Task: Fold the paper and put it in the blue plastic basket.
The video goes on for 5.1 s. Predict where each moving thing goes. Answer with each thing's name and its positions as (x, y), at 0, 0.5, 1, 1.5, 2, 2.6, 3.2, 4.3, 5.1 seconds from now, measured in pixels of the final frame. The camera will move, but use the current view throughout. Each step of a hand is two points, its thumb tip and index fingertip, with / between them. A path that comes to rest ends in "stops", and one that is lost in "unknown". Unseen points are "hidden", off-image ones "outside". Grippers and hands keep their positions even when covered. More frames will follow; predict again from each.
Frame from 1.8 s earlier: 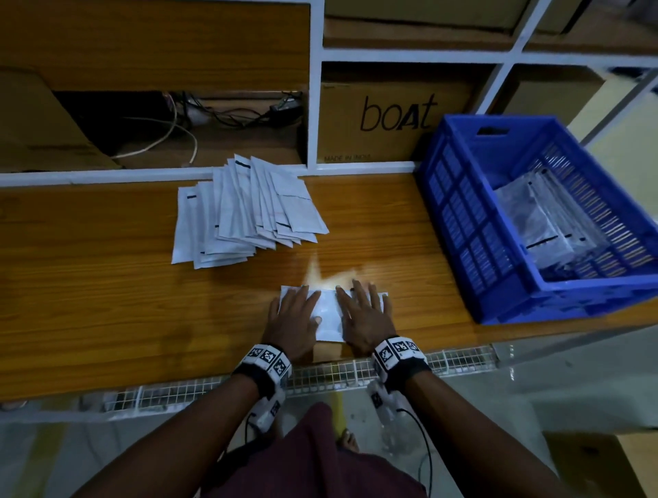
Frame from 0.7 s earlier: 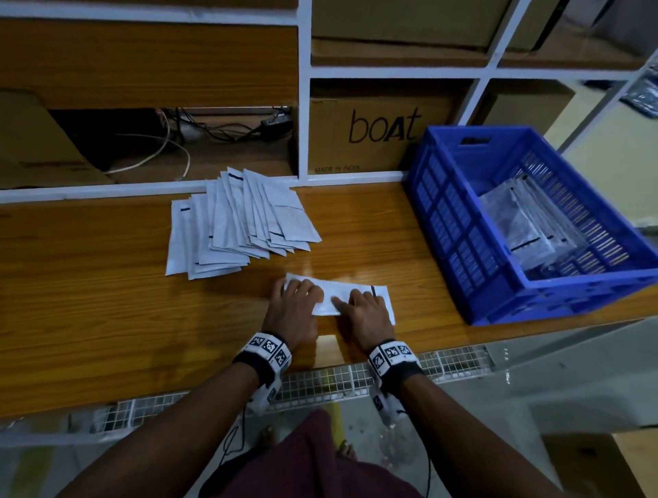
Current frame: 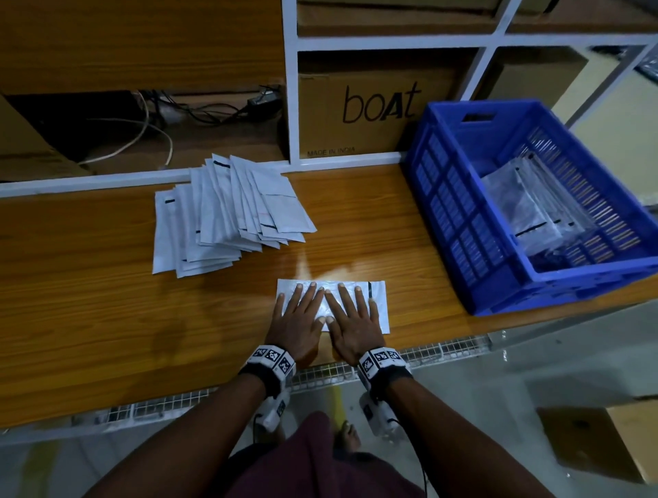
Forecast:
white paper envelope with black stripe: (332, 306) (331, 306) (331, 306) (332, 306) (331, 306) (331, 302) (342, 299) (522, 137) (506, 212)
left hand: (323, 316)/(320, 289) (320, 316)/(315, 289) (318, 324)/(315, 295) (317, 325)/(313, 291) (320, 327)/(313, 295) (324, 319)/(321, 292) (322, 316)/(297, 282) unknown
right hand: (329, 317)/(330, 291) (335, 313)/(338, 285) (336, 315)/(341, 288) (326, 322)/(324, 295) (339, 318)/(341, 292) (328, 326)/(333, 290) (325, 313)/(313, 284) (553, 160)/(527, 129) (509, 202)/(512, 175)

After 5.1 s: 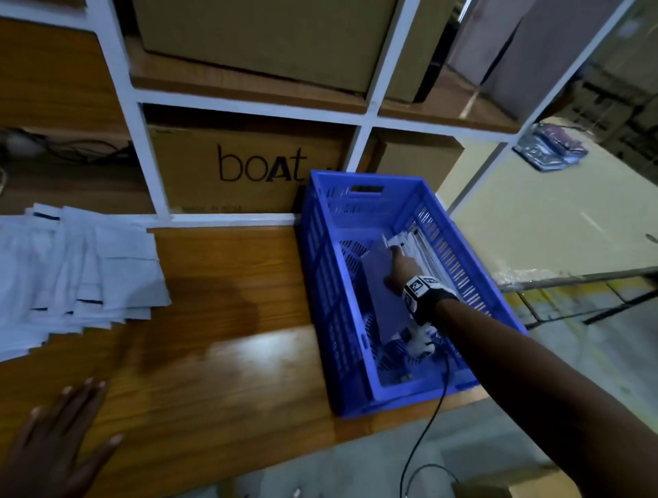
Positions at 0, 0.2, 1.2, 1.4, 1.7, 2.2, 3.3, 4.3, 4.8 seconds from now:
short white paper envelope: (131, 264) (131, 264) (131, 264) (131, 264) (131, 264) (131, 264) (128, 269) (159, 310) (167, 410)
right hand: (389, 279)/(394, 251) (390, 287)/(376, 245) (379, 307)/(365, 274) (378, 305)/(366, 270) (380, 267)/(379, 222) (317, 250)/(339, 190) (93, 298)/(128, 272) (155, 338)/(146, 313) (164, 463)/(163, 426)

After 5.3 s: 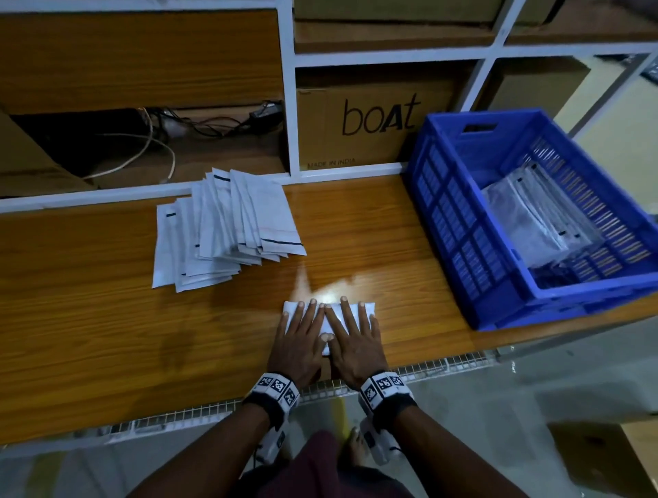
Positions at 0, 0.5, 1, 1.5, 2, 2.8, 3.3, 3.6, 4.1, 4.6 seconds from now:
short white paper envelope: (328, 327) (328, 327) (329, 326) (329, 329) (328, 329) (330, 327) (340, 329) stops
left hand: (325, 331)/(321, 307) (322, 331)/(322, 306) (319, 336)/(320, 306) (318, 338)/(314, 309) (320, 339)/(316, 310) (319, 327)/(318, 298) (328, 358)/(332, 325) (336, 339)/(334, 310) (332, 341)/(334, 313) (330, 341)/(326, 312)
right hand: (330, 336)/(331, 306) (331, 334)/(333, 307) (325, 339)/(325, 310) (327, 337)/(326, 308) (329, 338)/(329, 310) (348, 318)/(345, 299) (347, 369)/(342, 335) (341, 339)/(342, 309) stops

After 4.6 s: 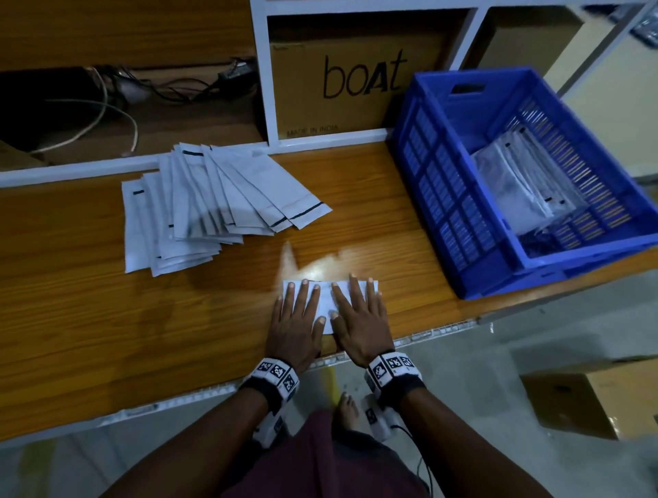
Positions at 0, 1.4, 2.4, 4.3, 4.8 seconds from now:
right hand: (334, 312)/(336, 285) (335, 310)/(338, 281) (327, 329)/(324, 293) unknown

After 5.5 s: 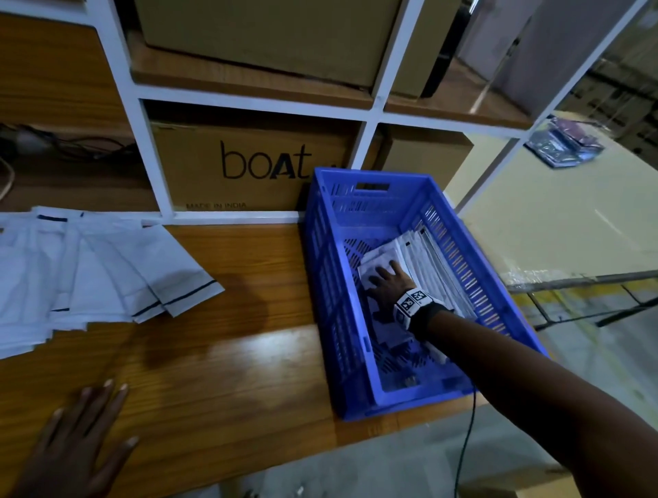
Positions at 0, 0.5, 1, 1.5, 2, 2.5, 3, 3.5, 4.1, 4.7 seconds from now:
long white paper envelope with black stripe: (168, 268) (168, 268) (168, 268) (168, 268) (168, 268) (168, 268) (168, 268) (175, 264) (185, 299) (173, 403)
left hand: (135, 437)/(125, 396) (133, 437)/(124, 391) (135, 438)/(123, 391) (133, 438)/(122, 391) (133, 438)/(121, 388) (114, 439)/(122, 390) (117, 317)/(126, 284) (143, 288)/(163, 254) (162, 306)/(183, 282) (137, 436)/(159, 380)
right hand: (376, 313)/(368, 285) (399, 326)/(395, 306) (393, 331)/(384, 298) (370, 299)/(374, 259) (366, 252)/(386, 203) (157, 391)/(180, 334) (132, 343)/(146, 315) (167, 316)/(167, 276) (179, 332)/(189, 289) (184, 447)/(169, 399)

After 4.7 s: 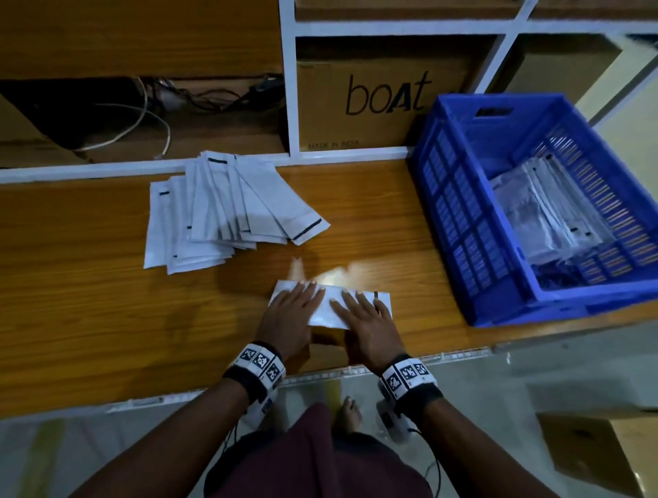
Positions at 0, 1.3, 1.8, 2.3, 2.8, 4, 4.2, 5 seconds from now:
long white paper envelope with black stripe: (330, 306) (327, 320) (327, 320) (327, 319) (327, 319) (337, 294) (335, 323) (332, 322)
left hand: (312, 325)/(322, 287) (317, 327)/(317, 296) (315, 326)/(308, 295) (320, 326)/(313, 292) (318, 327)/(313, 296) (304, 314)/(317, 304) (314, 348)/(319, 329) (322, 330)/(324, 300)
right hand: (349, 335)/(333, 300) (329, 324)/(332, 295) (330, 323)/(341, 294) (325, 323)/(328, 295) (334, 321)/(336, 294) (339, 311)/(334, 288) (328, 360)/(328, 324) (331, 332)/(336, 303)

